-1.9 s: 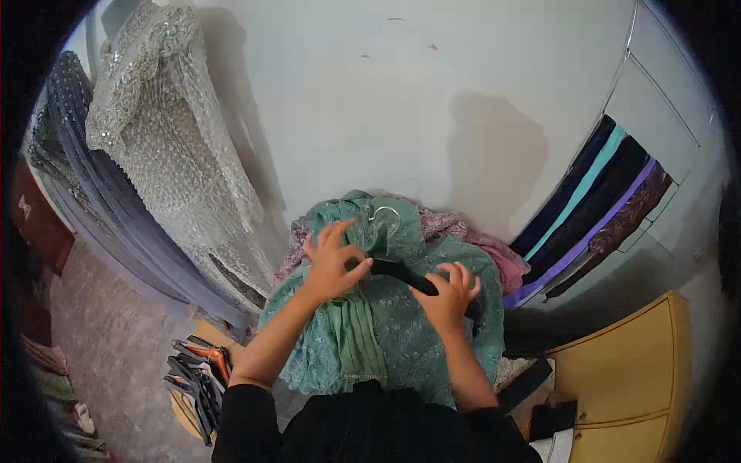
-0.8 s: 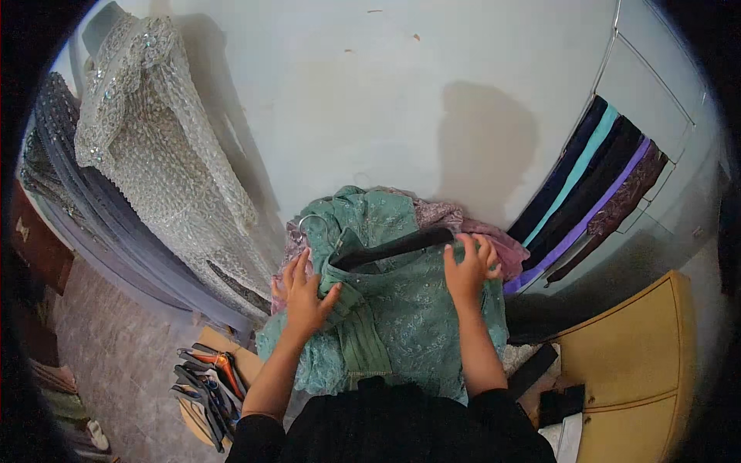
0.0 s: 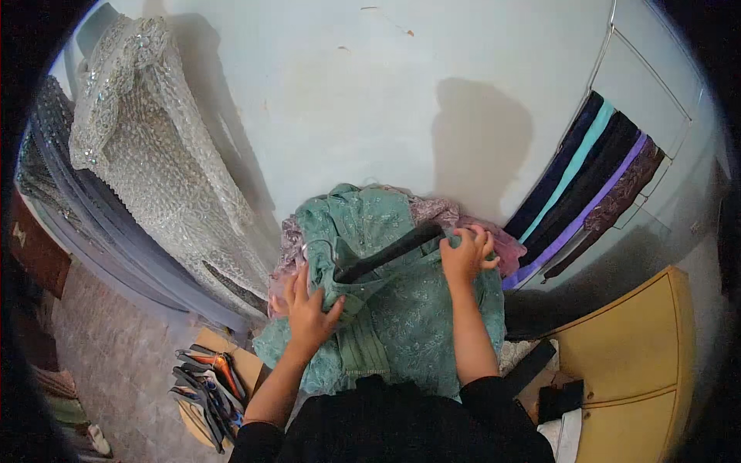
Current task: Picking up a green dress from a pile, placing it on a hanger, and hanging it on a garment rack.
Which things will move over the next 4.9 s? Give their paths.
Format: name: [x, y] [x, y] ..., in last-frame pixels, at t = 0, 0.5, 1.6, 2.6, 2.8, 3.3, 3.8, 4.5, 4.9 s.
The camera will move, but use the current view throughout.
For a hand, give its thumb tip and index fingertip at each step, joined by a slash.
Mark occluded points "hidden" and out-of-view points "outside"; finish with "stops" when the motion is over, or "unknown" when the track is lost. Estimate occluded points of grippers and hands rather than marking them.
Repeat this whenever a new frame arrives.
green embroidered dress with pleated sash: [391, 324] [393, 325] [391, 333] [390, 344] [390, 348] [391, 349] [386, 332] [386, 341] [389, 343]
black hanger with metal hook: [359, 269] [355, 273] [364, 290] [385, 307] [381, 316] [378, 314] [393, 343] [386, 386] [388, 382]
left hand: [338, 302]/[320, 297] [335, 308]/[318, 296] [335, 317]/[322, 304] [352, 327]/[344, 308] [349, 331]/[342, 311] [342, 327]/[335, 309] [362, 352]/[361, 332] [382, 313]/[371, 301] [373, 304]/[365, 299]
right hand: [448, 240]/[457, 236] [443, 248]/[454, 241] [471, 258]/[475, 253] [432, 325]/[437, 304] [426, 334]/[430, 316] [434, 336]/[440, 314] [408, 355]/[414, 339] [425, 325]/[434, 318] [439, 327]/[450, 324]

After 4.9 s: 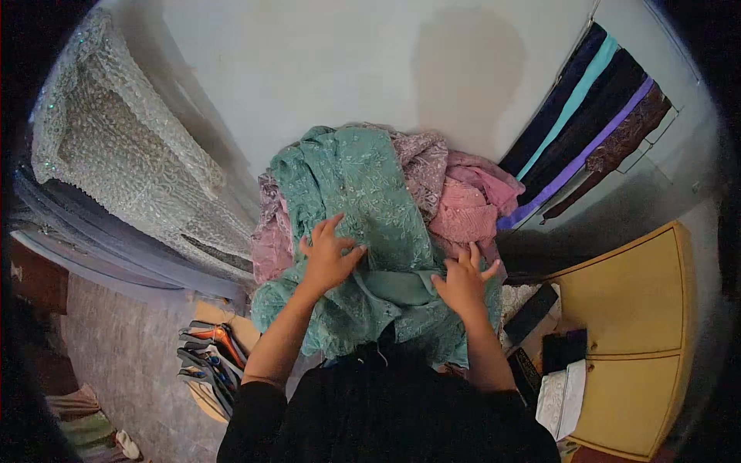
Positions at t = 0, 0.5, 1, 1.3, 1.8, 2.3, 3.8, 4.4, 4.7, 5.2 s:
green embroidered dress with pleated sash: [382, 295] [383, 269] [378, 280] [374, 283] [373, 286] [373, 287] [378, 288] [372, 293] [374, 295] [379, 282]
black hanger with metal hook: [384, 338] [406, 303] [382, 338] [384, 336] [383, 338] [382, 341] [391, 334] stops
left hand: [361, 253]/[353, 249] [356, 185]/[346, 180] [342, 330]/[347, 316] [339, 333]/[343, 320] [341, 331]/[342, 319] [341, 335]/[341, 322] [391, 258]/[400, 253] [390, 276]/[405, 273] [395, 265]/[402, 261] [376, 243]/[381, 239]
right hand: [436, 274]/[448, 270] [469, 208]/[474, 207] [408, 270]/[405, 264] [389, 278]/[385, 267] [399, 303]/[400, 296] [397, 303]/[398, 294] [413, 278]/[414, 278] [409, 268]/[413, 267] [409, 268]/[412, 265] [405, 284]/[408, 279]

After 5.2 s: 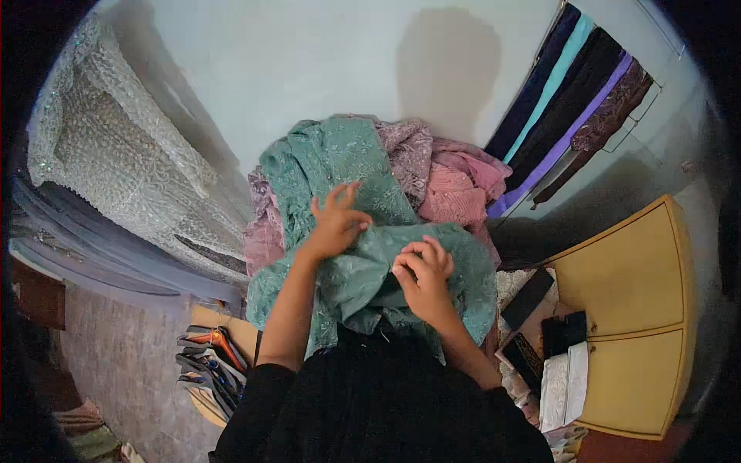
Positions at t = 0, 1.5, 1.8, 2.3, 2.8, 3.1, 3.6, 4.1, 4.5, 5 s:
green embroidered dress with pleated sash: [370, 269] [372, 276] [372, 268] [374, 271] [371, 260] [377, 265] [375, 260] [384, 249] [357, 247] [349, 254]
black hanger with metal hook: [384, 326] [386, 313] [387, 316] [386, 309] [381, 301] [384, 299] [380, 287] [368, 264] [381, 268] [369, 272]
left hand: [366, 231]/[370, 227] [377, 235]/[380, 228] [358, 223]/[362, 214] [380, 248]/[387, 242] [352, 215]/[356, 210] [368, 236]/[379, 223] [368, 239]/[373, 234] [349, 213]/[348, 207] [326, 216]/[321, 203] [311, 268]/[312, 250]
right hand: [396, 268]/[398, 264] [396, 254]/[399, 246] [394, 260]/[397, 252] [398, 253]/[402, 247] [392, 265]/[394, 258] [397, 260]/[400, 253] [390, 266]/[393, 260] [374, 311]/[370, 293] [378, 247]/[383, 242] [372, 257]/[375, 250]

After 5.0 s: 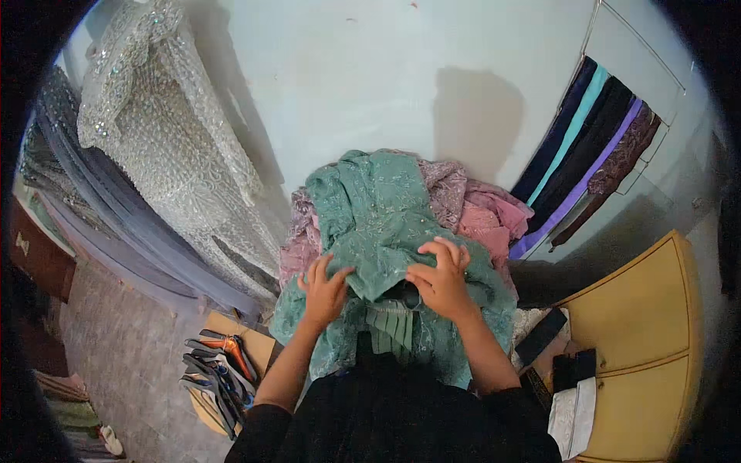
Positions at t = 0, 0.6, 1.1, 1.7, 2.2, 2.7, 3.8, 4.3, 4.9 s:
green embroidered dress with pleated sash: [384, 275] [399, 342] [429, 423] [428, 460] [436, 455] [453, 450] [441, 309] [408, 279] [391, 282]
black hanger with metal hook: [401, 294] [421, 319] [459, 386] [395, 413] [431, 380] [483, 372] [528, 190] [472, 194] [463, 200]
left hand: [344, 287]/[348, 270] [360, 327]/[346, 294] [369, 385]/[353, 370] [310, 435]/[298, 408] [331, 405]/[318, 381] [366, 403]/[336, 374] [273, 293]/[272, 292] [277, 263]/[275, 267] [355, 258]/[341, 238]
right hand: [408, 278]/[411, 271] [443, 302]/[449, 297] [510, 381]/[520, 364] [508, 422]/[516, 397] [497, 415]/[522, 379] [490, 396]/[522, 365] [541, 218]/[557, 215] [472, 204]/[485, 187] [375, 237]/[366, 219]

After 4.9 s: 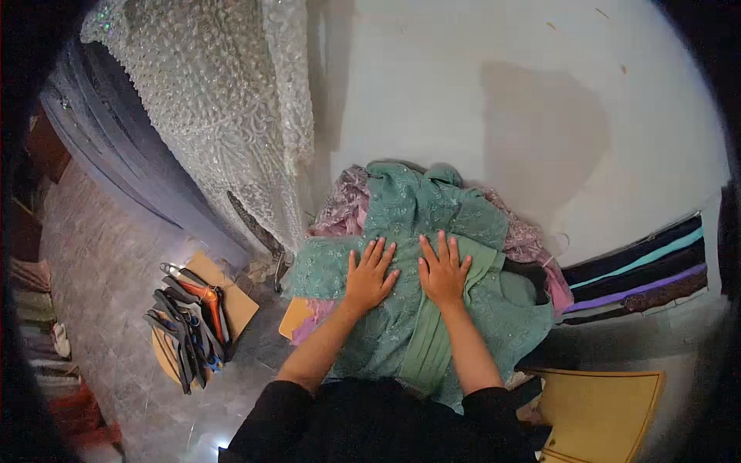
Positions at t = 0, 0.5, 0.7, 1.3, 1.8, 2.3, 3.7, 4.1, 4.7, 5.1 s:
green embroidered dress with pleated sash: [423, 318] [422, 313] [419, 314] [416, 305] [395, 314] [427, 337] [454, 352] [441, 354] [435, 324] [433, 318]
left hand: [391, 272]/[385, 244] [346, 268]/[335, 245] [381, 290]/[381, 264] [286, 291]/[290, 301] [245, 295]/[229, 273] [291, 297]/[283, 300] [315, 279]/[306, 260] [286, 304]/[259, 257] [261, 278]/[249, 255] [328, 275]/[313, 242]
right hand: [423, 260]/[424, 238] [428, 260]/[429, 238] [426, 260]/[426, 238] [430, 262]/[429, 240] [384, 256]/[400, 220] [337, 264]/[347, 243] [340, 287]/[343, 250] [343, 290]/[350, 285] [374, 314]/[376, 295] [428, 315]/[441, 293]

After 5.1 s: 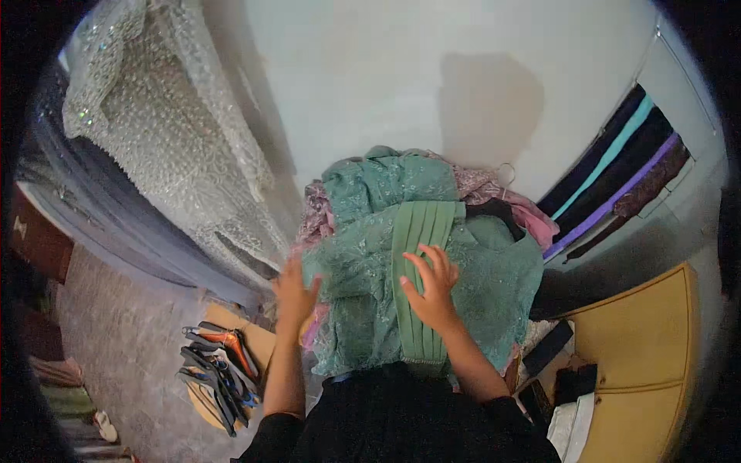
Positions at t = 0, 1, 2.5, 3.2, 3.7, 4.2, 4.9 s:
green embroidered dress with pleated sash: [417, 287] [436, 283] [437, 291] [435, 297] [438, 292] stops
left hand: [315, 279]/[294, 254] [437, 217]/[422, 197] [425, 198]/[417, 191] [434, 208]/[417, 187] [440, 223]/[448, 196] [440, 219]/[451, 197] [434, 221]/[445, 202]
right hand: [404, 281]/[408, 257] [442, 323]/[450, 321] [416, 354]/[425, 350] [433, 362]/[443, 355] [399, 348]/[408, 325] [400, 307]/[410, 281] [413, 310]/[423, 284]

